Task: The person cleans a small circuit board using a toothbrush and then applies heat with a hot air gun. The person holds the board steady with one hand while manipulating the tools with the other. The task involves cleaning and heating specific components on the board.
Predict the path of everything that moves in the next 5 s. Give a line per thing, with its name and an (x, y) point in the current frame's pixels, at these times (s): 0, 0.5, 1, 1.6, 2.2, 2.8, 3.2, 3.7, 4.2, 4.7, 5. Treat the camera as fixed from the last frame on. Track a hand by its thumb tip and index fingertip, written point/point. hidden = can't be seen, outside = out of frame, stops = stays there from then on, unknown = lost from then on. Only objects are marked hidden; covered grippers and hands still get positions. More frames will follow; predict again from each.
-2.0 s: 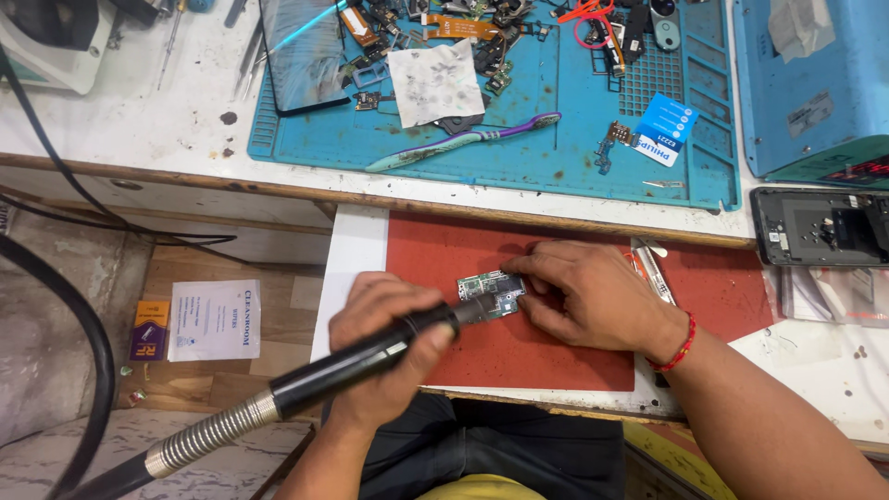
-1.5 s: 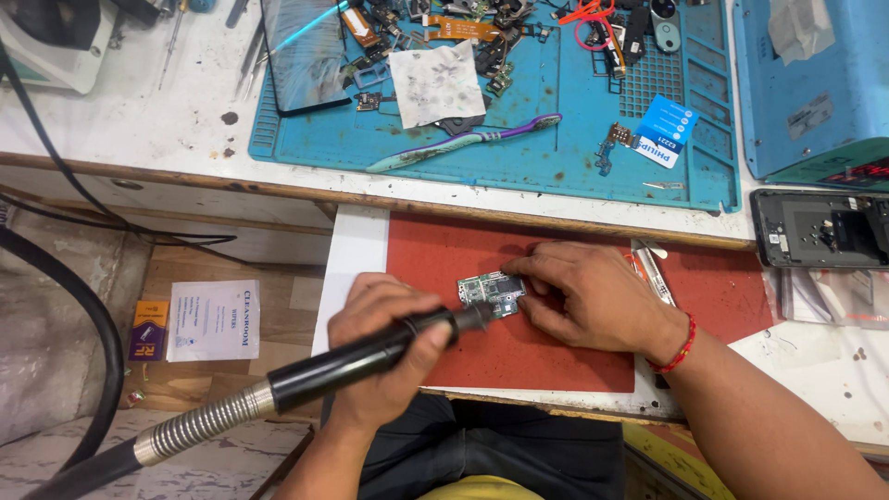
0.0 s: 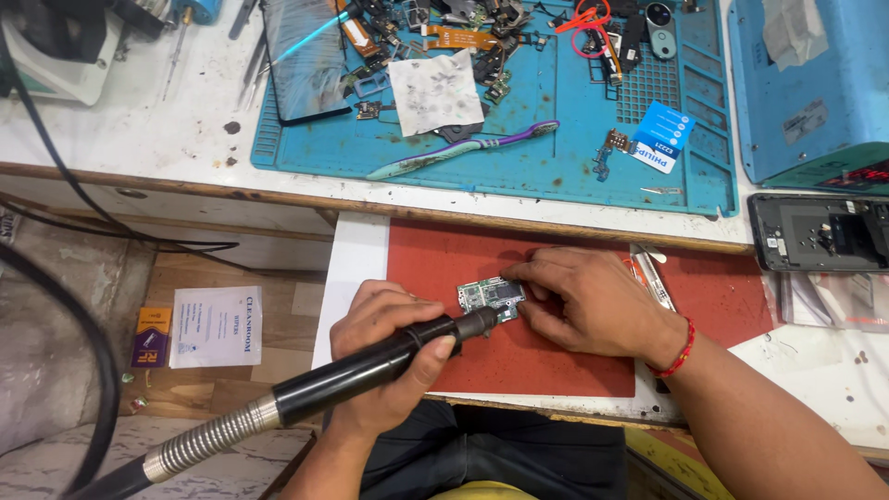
black hot air gun: (361, 371) (368, 366) (372, 368) (332, 361) (359, 369) (340, 360) (359, 374) (355, 368) (354, 362) (348, 355) (351, 364)
left hand: (445, 335)/(433, 309) (450, 335)/(439, 307) (455, 337)/(439, 303) (419, 319)/(412, 301) (440, 333)/(429, 308) (426, 324)/(418, 303) (441, 334)/(425, 307) (440, 328)/(424, 301) (439, 325)/(428, 305) (436, 319)/(422, 295) (443, 325)/(427, 297)

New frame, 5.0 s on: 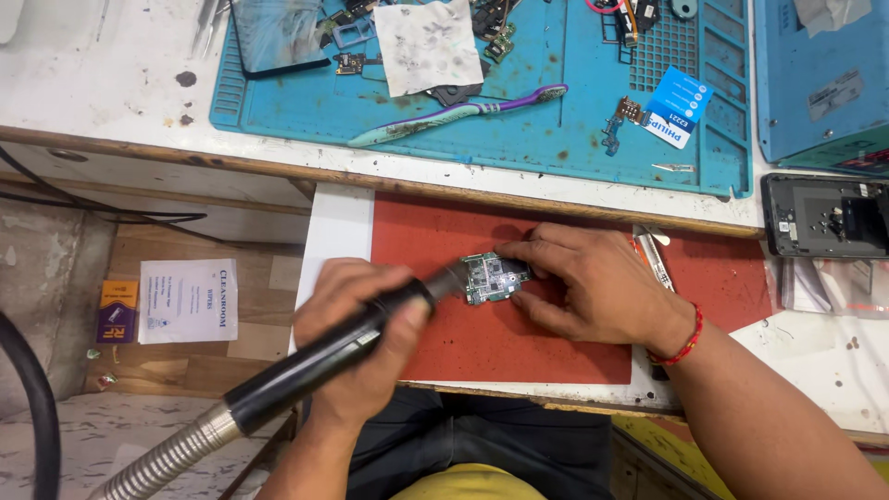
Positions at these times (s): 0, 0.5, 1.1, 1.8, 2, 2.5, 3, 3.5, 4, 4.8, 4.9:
black hot air gun: (328, 356) (328, 355) (340, 358) (353, 361) (346, 354) (350, 354) (345, 358) (356, 359) (348, 356) (341, 355) (327, 344)
small green circuit board: (495, 275) (493, 274) (489, 270) (483, 271) (480, 278) (477, 282) (477, 281) (478, 282) (476, 283) (470, 286) (470, 288)
left hand: (430, 312)/(412, 281) (431, 315)/(414, 279) (433, 317)/(416, 282) (445, 332)/(431, 291) (449, 325)/(427, 284) (451, 325)/(429, 284) (449, 335)/(430, 292) (450, 331)/(432, 296) (440, 322)/(422, 286) (435, 315)/(412, 276) (435, 320)/(413, 278)

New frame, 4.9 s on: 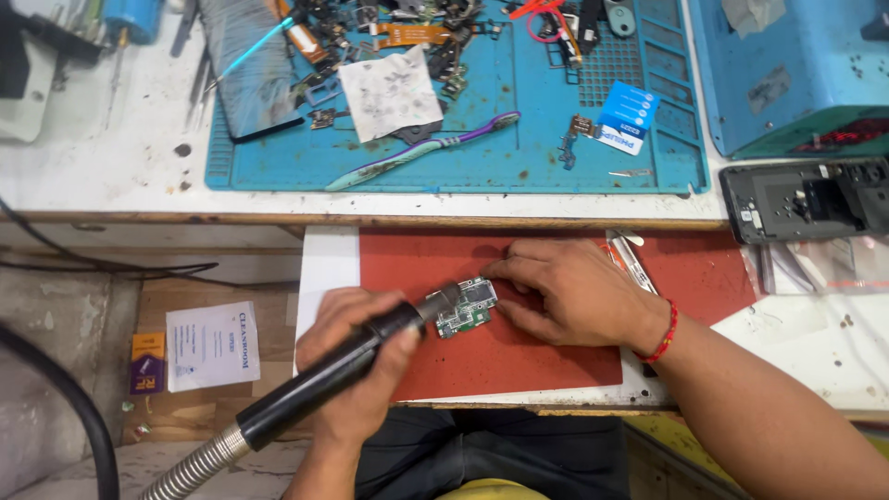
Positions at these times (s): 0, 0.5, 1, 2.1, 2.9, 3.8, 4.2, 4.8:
black hot air gun: (328, 374) (321, 379) (338, 388) (325, 374) (331, 381) (321, 365) (344, 389) (327, 368)
small green circuit board: (463, 307) (462, 300) (467, 304) (475, 304) (473, 300) (472, 299) (472, 292) (478, 295)

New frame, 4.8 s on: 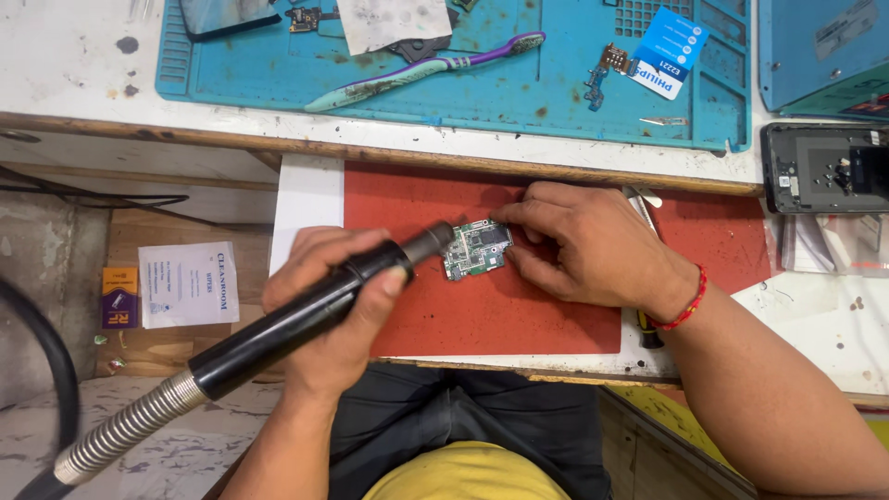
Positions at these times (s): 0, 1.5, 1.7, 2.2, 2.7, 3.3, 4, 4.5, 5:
black hot air gun: (300, 319) (310, 325) (301, 321) (303, 318) (299, 331) (316, 346) stops
right hand: (517, 254)/(499, 216) (512, 256)/(495, 220) (512, 260)/(495, 223) (515, 264)/(497, 226) (519, 259)/(498, 213) (514, 272)/(502, 213) (517, 277)/(494, 220) (524, 267)/(502, 216) (521, 263)/(493, 209)

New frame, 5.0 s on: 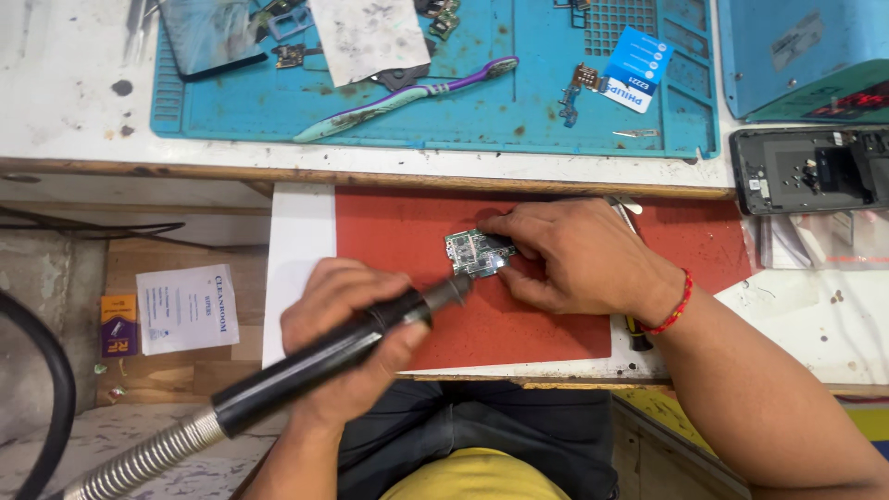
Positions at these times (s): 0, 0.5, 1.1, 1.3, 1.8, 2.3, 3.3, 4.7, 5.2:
black hot air gun: (318, 361) (319, 361) (290, 345) (298, 344) (310, 346) (298, 341) (293, 346) (312, 355) (312, 350)
left hand: (416, 314)/(392, 279) (415, 314)/(390, 278) (398, 303)/(381, 274) (394, 293)/(374, 265) (406, 298)/(383, 263) (403, 301)/(382, 269) (394, 302)/(371, 265) (400, 310)/(377, 272) (403, 302)/(377, 266)

